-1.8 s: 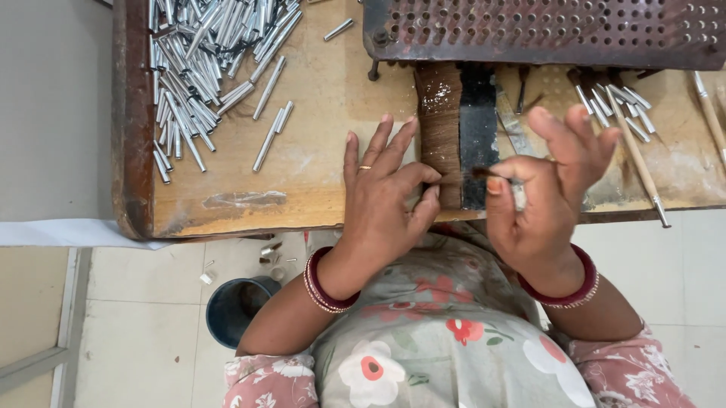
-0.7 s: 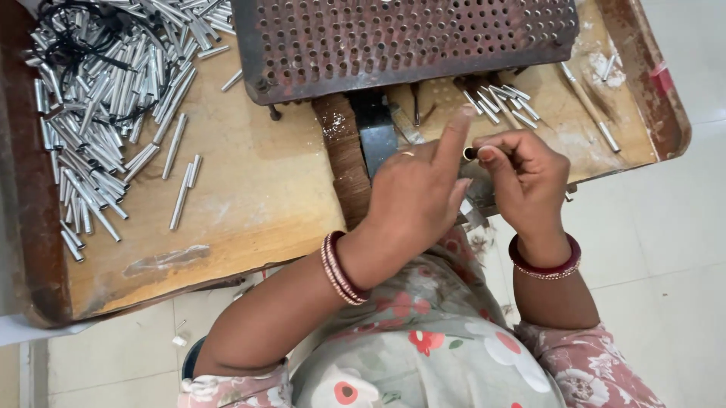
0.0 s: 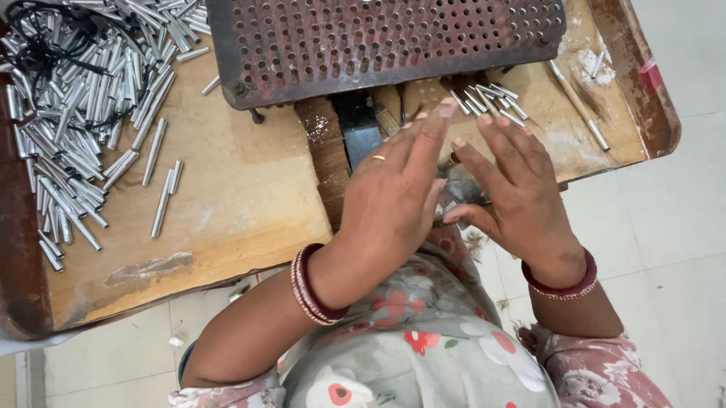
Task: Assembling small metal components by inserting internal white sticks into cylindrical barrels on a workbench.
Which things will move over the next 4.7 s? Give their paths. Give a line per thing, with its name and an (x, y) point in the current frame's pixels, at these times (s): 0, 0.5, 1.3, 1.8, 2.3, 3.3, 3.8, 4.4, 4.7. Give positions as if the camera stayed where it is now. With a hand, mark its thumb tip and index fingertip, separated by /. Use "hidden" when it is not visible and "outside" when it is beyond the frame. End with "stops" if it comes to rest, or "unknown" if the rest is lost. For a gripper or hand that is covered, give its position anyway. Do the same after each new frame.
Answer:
brass tube mould: (448, 163) (461, 150) (472, 149) (460, 150) (451, 154) stops
tuft of brown bristles: hidden hidden hidden hidden (479, 171) (436, 213) (484, 180) (435, 223) (443, 228)
silver metal ferrule: hidden hidden hidden hidden hidden hidden hidden (390, 213) (420, 231)
left hand: (437, 186)/(444, 99) (322, 201)/(315, 209) (309, 190)/(293, 182) (322, 194)/(304, 190) (399, 206)/(385, 182) (417, 222)/(418, 228) (216, 86)/(202, 72) (381, 222)/(377, 204) (402, 233)/(402, 219)
right hand: (447, 210)/(466, 136) (444, 162)/(464, 145) (444, 161)/(466, 152) (451, 159)/(469, 139) (490, 161)/(489, 163) (442, 216)/(450, 212) (490, 186)/(496, 176) (451, 210)/(447, 203) (467, 223)/(455, 217)

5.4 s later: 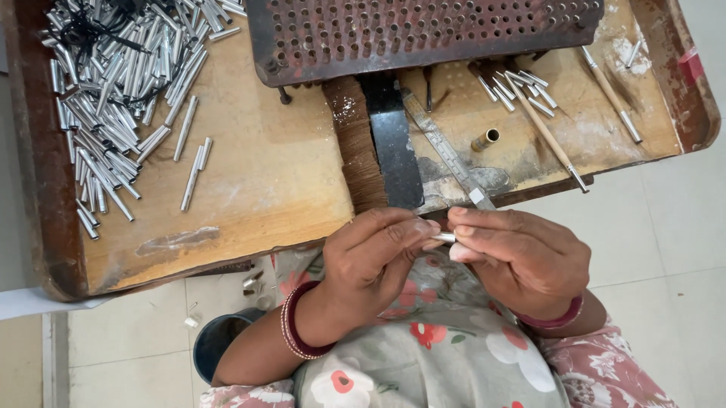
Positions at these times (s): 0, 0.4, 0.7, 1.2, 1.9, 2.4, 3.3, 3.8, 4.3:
wooden push rod with metal tips: (546, 134) (546, 134) (546, 134) (546, 134) (479, 228) (444, 213) (513, 146) stops
tuft of brown bristles: (464, 231) (462, 235) (458, 238) hidden hidden (350, 183) hidden hidden hidden
silver metal ferrule: (444, 237) (433, 235) (433, 240) (419, 234) (362, 185) (370, 191) (431, 250) (437, 246) (425, 250)
left hand: (423, 237)/(427, 223) (415, 235)/(414, 226) (423, 242)/(418, 230) (424, 243)/(421, 226) (359, 191)/(363, 179) (374, 197)/(372, 194) (407, 237)/(412, 235) (410, 241)/(415, 227) (400, 229)/(403, 234)
right hand: (456, 239)/(473, 224) (462, 297)/(468, 215) (472, 285)/(488, 204) (442, 250)/(445, 233) (502, 221)/(517, 214) (461, 209)/(472, 203) (436, 261)/(442, 240) (444, 258)/(450, 238) (433, 263)/(442, 249)

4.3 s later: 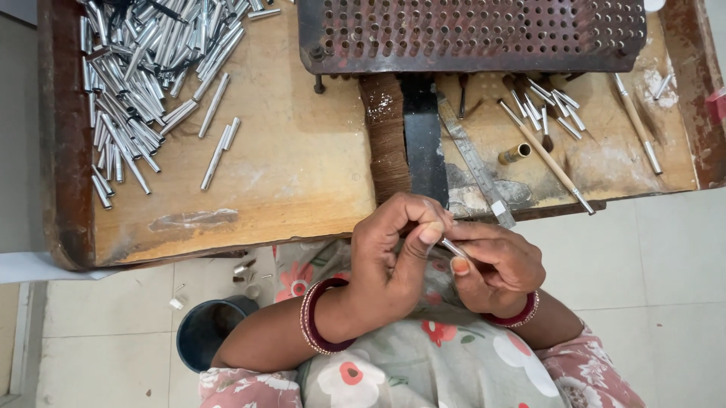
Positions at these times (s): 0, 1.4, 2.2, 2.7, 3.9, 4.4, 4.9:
tuft of brown bristles: hidden hidden (468, 234) (516, 219) hidden hidden hidden
silver metal ferrule: (451, 247) (471, 246) (475, 243) (525, 234) hidden hidden hidden
left hand: (434, 222)/(434, 228) (458, 236)/(467, 222) (473, 255)/(472, 246) (486, 286)/(475, 260) (342, 239)/(349, 159) (385, 210)/(381, 175) (386, 203)/(383, 188)
right hand: (456, 260)/(464, 248) (469, 253)/(479, 240) (456, 260)/(476, 248) (537, 238)/(538, 232) (431, 211)/(442, 198) (402, 186)/(414, 184) (445, 189)/(453, 182)

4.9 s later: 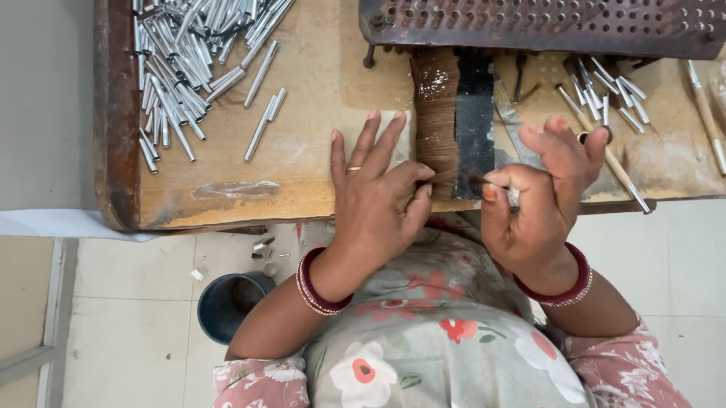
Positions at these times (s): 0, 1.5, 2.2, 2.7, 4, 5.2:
brass tube mould: (584, 138) hidden (578, 155) (567, 151) stops
tuft of brown bristles: (481, 180) hidden hidden hidden (571, 195) (591, 187)
left hand: (425, 191)/(424, 175) (548, 171)/(602, 105) (451, 153)/(438, 158) (407, 140)/(393, 130) (556, 201)/(552, 179) (234, 81)/(235, 86)
right hand: (491, 182)/(499, 176) (580, 162)/(582, 157) (537, 161)/(567, 151) (536, 157)/(560, 146) (610, 199)/(593, 191) (608, 192)/(609, 182)

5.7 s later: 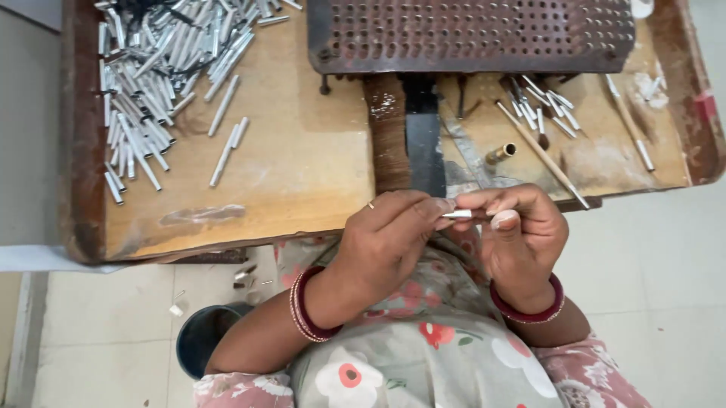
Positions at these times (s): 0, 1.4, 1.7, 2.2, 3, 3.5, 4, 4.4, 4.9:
wooden push rod with metal tips: (542, 154) (542, 154) (542, 154) (542, 154) (564, 179) (471, 227) (540, 158) stops
tuft of brown bristles: (481, 214) (485, 233) hidden hidden hidden (379, 186) (419, 215) (426, 219) (434, 224)
silver metal ferrule: (457, 214) (456, 233) (459, 236) (445, 205) (391, 195) (399, 196) (431, 219) (453, 246) (440, 249)
left hand: (433, 222)/(442, 202) (443, 236)/(439, 222) (447, 239)/(445, 227) (394, 197)/(395, 176) (391, 201)/(389, 187) (398, 203)/(397, 194) (438, 227)/(433, 215) (433, 237)/(435, 230) (418, 227)/(419, 231)
right hand: (509, 215)/(498, 205) (483, 260)/(494, 203) (485, 301)/(484, 206) (464, 216)/(472, 205) (565, 187)/(577, 187) (472, 227)/(483, 225) (472, 215)/(482, 188) (454, 258)/(453, 234) (444, 263)/(451, 249)

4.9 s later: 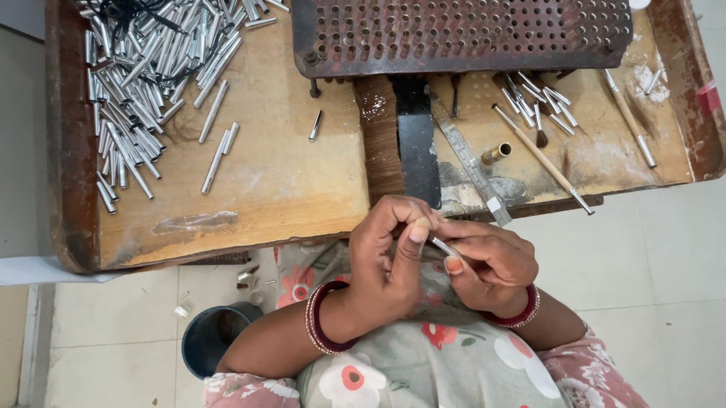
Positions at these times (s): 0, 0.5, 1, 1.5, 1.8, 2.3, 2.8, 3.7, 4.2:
tuft of brown bristles: (438, 221) (445, 225) (468, 241) (503, 229) (504, 229) hidden hidden hidden hidden
silver metal ferrule: (445, 246) (454, 237) (479, 250) (512, 242) (514, 242) (556, 118) hidden hidden hidden
tuft of brown bristles: hidden hidden hidden hidden hidden hidden hidden (442, 218) (469, 227)
left hand: (421, 225)/(422, 228) (451, 243)/(444, 225) (476, 258)/(480, 246) (475, 279)/(459, 259) (476, 277)/(457, 260) (408, 231)/(404, 206) (341, 217)/(324, 161) (415, 219)/(406, 199) (461, 229)/(456, 239)
right hand: (449, 260)/(456, 245) (458, 255)/(460, 244) (483, 262)/(504, 253) (522, 247)/(521, 244) (524, 250)/(522, 241) (572, 138)/(568, 127) (405, 205)/(403, 192) (460, 222)/(470, 215) (478, 224)/(484, 219)

